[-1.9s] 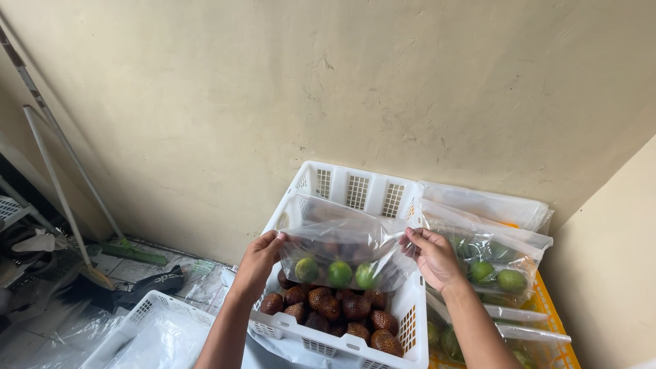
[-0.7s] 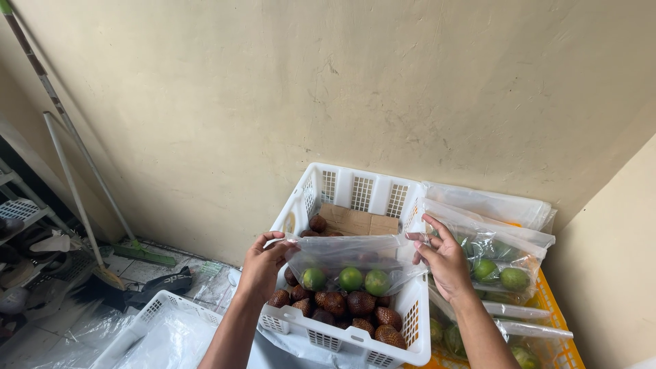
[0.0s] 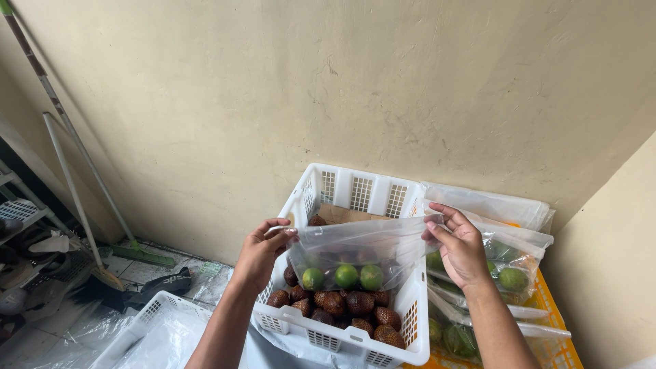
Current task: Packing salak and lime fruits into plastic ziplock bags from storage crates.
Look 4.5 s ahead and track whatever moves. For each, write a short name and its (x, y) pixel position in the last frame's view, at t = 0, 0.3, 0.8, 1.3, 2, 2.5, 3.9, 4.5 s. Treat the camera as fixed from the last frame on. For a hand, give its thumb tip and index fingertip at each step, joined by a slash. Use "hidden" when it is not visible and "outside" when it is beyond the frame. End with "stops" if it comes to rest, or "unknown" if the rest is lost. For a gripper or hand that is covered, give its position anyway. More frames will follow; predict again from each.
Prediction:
clear ziplock bag with three limes: (354, 256) (355, 251) (358, 243) (361, 241) (359, 249) (359, 264) (364, 279) (357, 280)
left hand: (293, 234)/(290, 221) (296, 238)/(296, 223) (301, 226)/(301, 208) (295, 213)/(302, 199) (298, 219)/(299, 216) (291, 264)/(293, 252) (355, 282)/(344, 290) (354, 301)/(349, 293)
right hand: (430, 225)/(433, 204) (431, 221)/(437, 195) (437, 213)/(444, 191) (455, 209)/(457, 191) (462, 219)/(457, 210) (456, 267)/(449, 250) (444, 264)/(434, 264) (393, 296)/(380, 294)

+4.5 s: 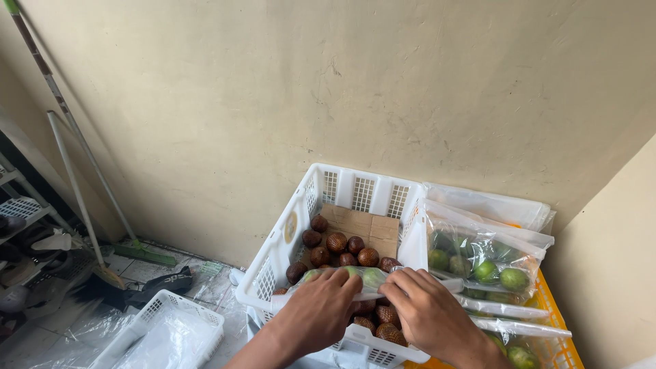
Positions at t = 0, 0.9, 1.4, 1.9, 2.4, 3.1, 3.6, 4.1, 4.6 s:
clear ziplock bag with three limes: (361, 280) (364, 280) (361, 281) (359, 278) (358, 276) (357, 276) (350, 277) (349, 272) (407, 241)
left hand: (357, 301)/(353, 293) (338, 285)/(344, 277) (349, 275)/(342, 274) (356, 279)/(341, 264) (328, 269)/(334, 265) (328, 266)/(335, 260) (339, 274)/(335, 266) (327, 254)/(323, 249) (304, 236)/(294, 231)
right hand: (397, 296)/(384, 294) (399, 274)/(375, 265) (374, 281)/(375, 274) (365, 277)/(369, 263) (387, 264)/(366, 260) (376, 263)/(367, 264) (364, 284)/(362, 273) (372, 257)/(362, 259) (450, 223)/(440, 216)

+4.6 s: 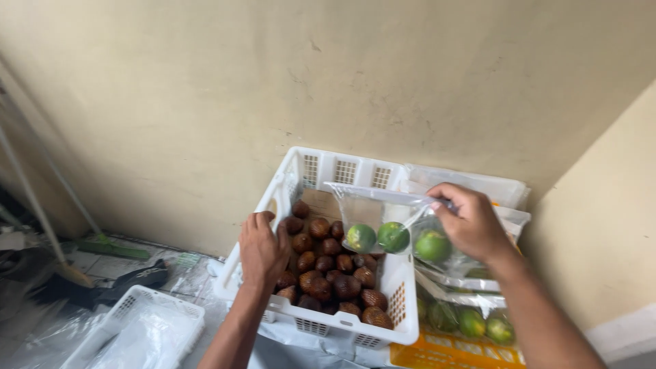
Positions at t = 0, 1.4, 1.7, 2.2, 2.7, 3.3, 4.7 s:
clear ziplock bag with three limes: (392, 225) (465, 312) (463, 308) (470, 306) (449, 299) (482, 309) (482, 309)
left hand: (283, 224)/(273, 219) (438, 315)/(435, 317) (436, 315)/(427, 317) (417, 301)/(414, 287) (355, 229)/(353, 223) (311, 259)/(307, 257) (290, 250)/(289, 252)
right hand: (434, 205)/(425, 198) (500, 324)/(490, 333) (486, 328)/(487, 316) (520, 326)/(516, 320) (466, 299)/(473, 296) (349, 258)/(349, 254) (356, 268)/(349, 270)

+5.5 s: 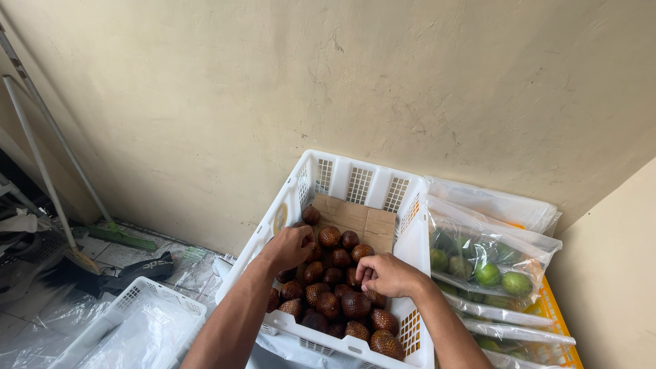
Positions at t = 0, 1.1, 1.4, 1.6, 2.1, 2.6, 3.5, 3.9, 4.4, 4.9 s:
empty clear ziplock bag with red seal: (492, 204) (492, 204) (492, 204) (492, 204) (496, 202) (492, 198) (419, 149) (340, 197) (320, 227) (318, 220)
left hand: (313, 243)/(312, 243) (313, 243)/(312, 243) (316, 244)/(313, 243) (313, 243)/(312, 244) (315, 242)/(314, 242) (313, 236)/(312, 240) (312, 216)/(308, 212) (303, 212)/(300, 203) (306, 206)/(300, 220) (312, 214)/(308, 219)
right hand: (364, 287)/(360, 283) (375, 277)/(374, 277) (374, 281)/(373, 280) (373, 285)/(373, 281) (436, 184)/(432, 181) (472, 186)/(462, 186) (456, 108)/(451, 109) (381, 161)/(375, 157) (296, 251)/(302, 231) (311, 239)/(325, 223)

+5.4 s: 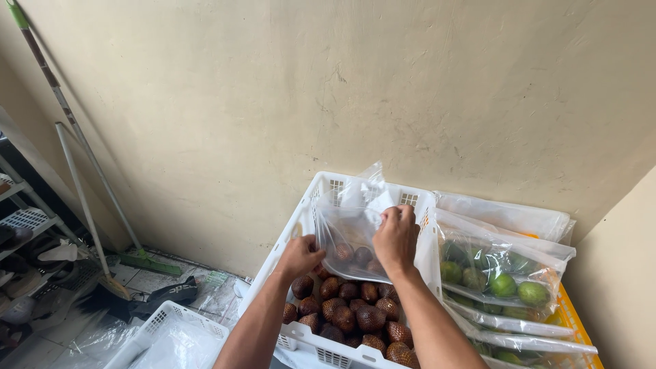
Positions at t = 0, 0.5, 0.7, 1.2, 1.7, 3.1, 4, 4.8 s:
empty clear ziplock bag with red seal: (355, 228) (351, 227) (350, 229) (331, 212) (328, 228) (377, 260) (381, 254) (378, 267)
left hand: (328, 250)/(324, 255) (301, 223)/(286, 205) (295, 219)/(293, 216) (262, 216)/(264, 215) (271, 217)/(271, 216) (312, 242)/(307, 233) (306, 237)/(302, 221) (294, 240)/(294, 239)
right hand: (386, 219)/(384, 221) (361, 223)/(360, 224) (359, 225)/(361, 220) (381, 222)/(398, 223) (378, 216)/(378, 211) (463, 251)/(455, 241) (466, 251)/(469, 239) (467, 253)/(463, 257)

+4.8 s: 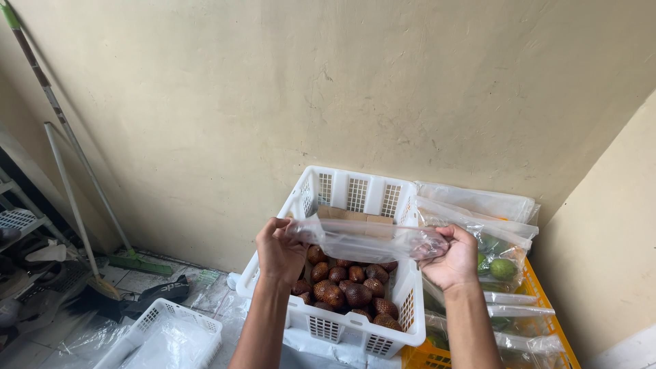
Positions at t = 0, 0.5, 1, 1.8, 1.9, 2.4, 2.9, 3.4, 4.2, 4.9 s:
empty clear ziplock bag with red seal: (361, 239) (355, 234) (358, 237) (360, 250) (360, 249) (362, 237) (364, 238) (362, 255) (363, 242) (362, 251)
left hand: (287, 221)/(287, 222) (286, 228)/(278, 218) (292, 238)/(289, 225) (286, 238)/(289, 233) (300, 244)/(298, 230) (289, 241)/(288, 228) (296, 246)/(292, 235) (295, 242)/(297, 236) (305, 243)/(294, 232) (304, 247)/(302, 245)
right hand: (440, 231)/(437, 235) (433, 234)/(432, 220) (427, 238)/(434, 227) (438, 235)/(435, 239) (446, 237)/(441, 239) (439, 243)/(436, 226) (432, 247)/(440, 234) (433, 239)/(433, 248) (431, 245)/(434, 227) (430, 250)/(430, 257)

